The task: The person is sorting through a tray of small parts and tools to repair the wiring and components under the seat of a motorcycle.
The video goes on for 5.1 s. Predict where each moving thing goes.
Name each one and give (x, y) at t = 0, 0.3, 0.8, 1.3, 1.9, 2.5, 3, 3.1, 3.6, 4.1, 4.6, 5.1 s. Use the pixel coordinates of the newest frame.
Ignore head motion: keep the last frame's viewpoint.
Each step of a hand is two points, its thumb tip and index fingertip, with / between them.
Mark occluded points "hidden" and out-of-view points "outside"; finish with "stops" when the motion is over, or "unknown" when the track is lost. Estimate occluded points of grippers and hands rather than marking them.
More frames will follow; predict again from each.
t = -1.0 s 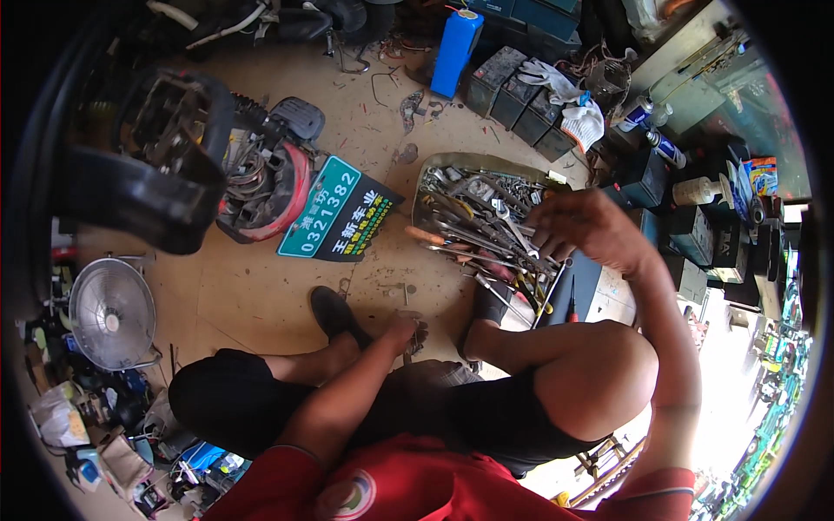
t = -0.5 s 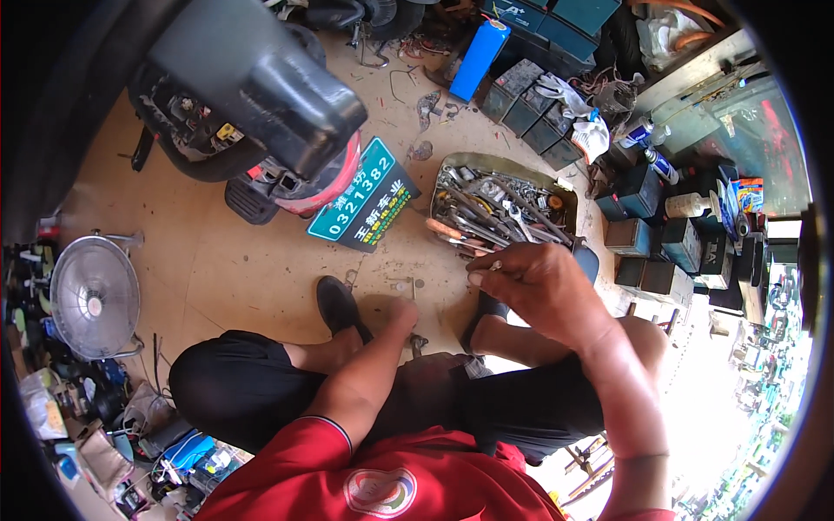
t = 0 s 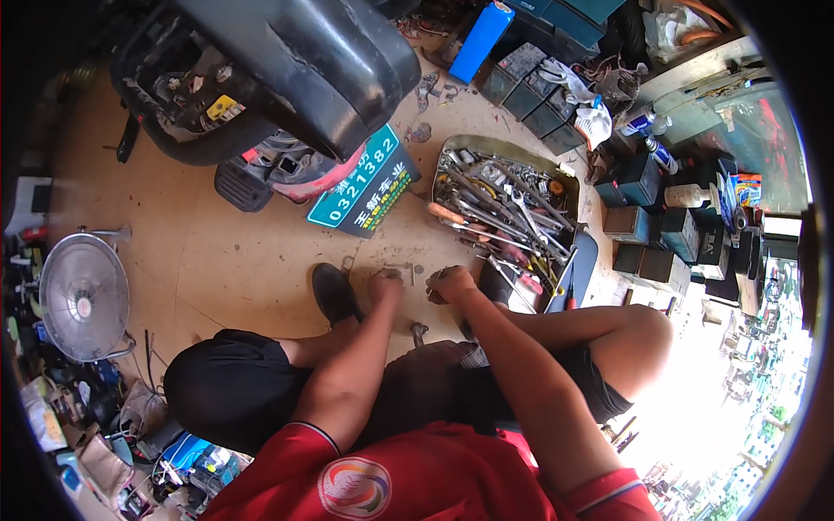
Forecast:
long steel bolt with round head: (431, 283) (415, 293) hidden hidden hidden hidden (438, 257) (438, 253) (513, 225) (564, 196) (559, 197) (501, 206)
left hand: (398, 277)/(401, 273) (405, 294)/(410, 289) (391, 293)/(392, 287) (410, 275)/(405, 266) (389, 281)/(384, 271) (406, 276)/(408, 274) (416, 256)/(418, 255) (406, 254)/(408, 252) (386, 283)/(386, 280) (386, 281)/(385, 271) (391, 280)/(390, 277) (394, 256)/(394, 252)
right hand: (426, 289)/(430, 289) (413, 299)/(413, 295) (445, 320)/(448, 320) (465, 310)/(467, 308) (426, 289)/(429, 289) (424, 284)/(425, 285) (436, 270)/(442, 250) (439, 263)/(441, 246) (512, 253)/(512, 233) (557, 209)/(567, 198) (556, 209)/(565, 199) (511, 219)/(511, 206)

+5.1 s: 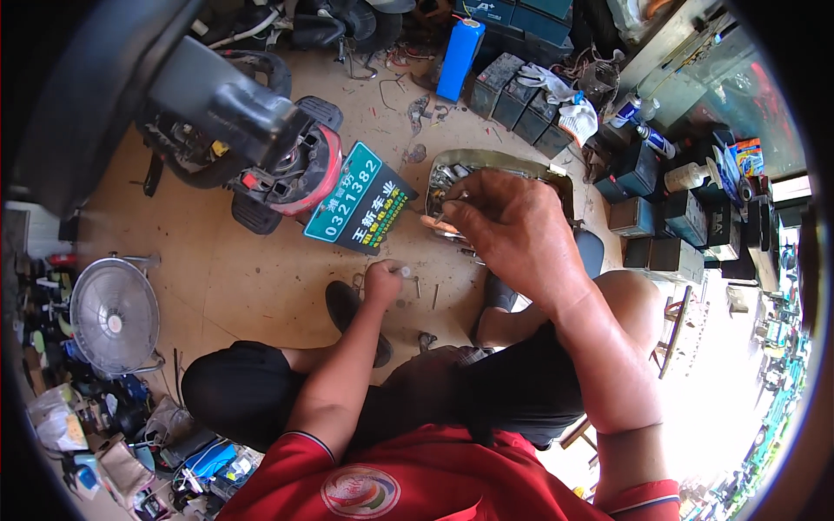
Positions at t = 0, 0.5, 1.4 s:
long steel bolt with round head: (455, 199) (477, 215) hidden
left hand: (402, 271)/(403, 268) (406, 295)/(403, 293) (431, 259)/(432, 255)
right hand: (463, 209)/(467, 199) (485, 232)/(483, 216) (467, 228)/(463, 223)

